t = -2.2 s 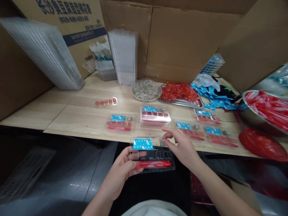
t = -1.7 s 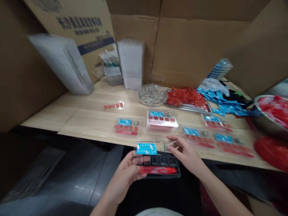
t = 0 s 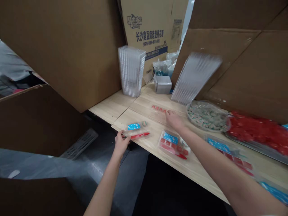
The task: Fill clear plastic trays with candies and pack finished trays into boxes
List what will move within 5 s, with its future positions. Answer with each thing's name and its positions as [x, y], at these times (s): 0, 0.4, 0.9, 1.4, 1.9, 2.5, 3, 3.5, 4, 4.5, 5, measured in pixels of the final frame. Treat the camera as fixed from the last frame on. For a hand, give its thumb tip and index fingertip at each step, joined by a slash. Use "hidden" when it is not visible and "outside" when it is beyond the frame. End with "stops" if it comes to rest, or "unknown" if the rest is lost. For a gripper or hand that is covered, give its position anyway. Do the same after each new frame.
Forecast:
clear candy tray with blue packet: [146, 140] [136, 129] [136, 129] [135, 128] [136, 127] [133, 133] [176, 145] [177, 146] [212, 147] [239, 155] [239, 155]
clear strip of red candies: [161, 110] [152, 110] [136, 120] [129, 117] hidden hidden hidden hidden hidden hidden hidden
filled clear candy tray: [174, 145] [174, 145] [174, 145] [174, 145] [174, 145] [174, 145] [183, 147] [194, 150] [210, 154] hidden hidden
filled clear candy tray: [274, 195] [274, 195] [274, 195] [274, 195] [274, 195] [274, 195] [274, 195] [274, 195] [274, 195] [271, 200] [247, 193]
right hand: [169, 118]/[166, 116] [163, 116]/[161, 116] [148, 117]/[149, 115] [143, 125]/[144, 122] [156, 127]/[154, 125] [145, 128]/[145, 129] [192, 160]/[191, 151] [189, 161]/[192, 151] [254, 177]/[248, 155] outside outside

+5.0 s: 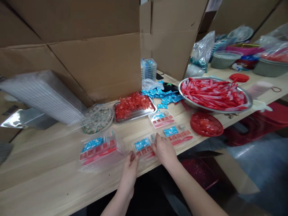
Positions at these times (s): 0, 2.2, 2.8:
stack of filled candy trays: [103, 156] [103, 156] [105, 147]
filled clear candy tray: [162, 119] [124, 111] [99, 138]
right hand: [155, 142]/[157, 134] [126, 109]/[126, 107] [100, 131]/[106, 130]

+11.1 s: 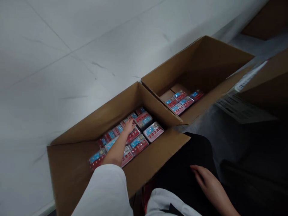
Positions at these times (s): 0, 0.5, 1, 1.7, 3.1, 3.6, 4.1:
left hand: [135, 124]/[133, 119] [143, 122]/[141, 119] [143, 129]/[141, 118] [142, 124]/[139, 116] [143, 131]/[143, 124] [142, 127]/[143, 123] [141, 127]/[142, 123]
right hand: [195, 173]/[191, 168] [191, 165]/[188, 162] [188, 160]/[185, 158] [189, 161]/[186, 158] [189, 162]/[188, 160] unknown

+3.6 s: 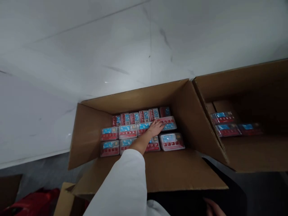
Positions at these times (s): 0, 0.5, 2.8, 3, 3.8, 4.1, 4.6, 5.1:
left hand: [162, 130]/[165, 125] [161, 128]/[164, 125] [168, 120]/[164, 113] [166, 115]/[164, 112] [160, 144]/[163, 141] outside unknown

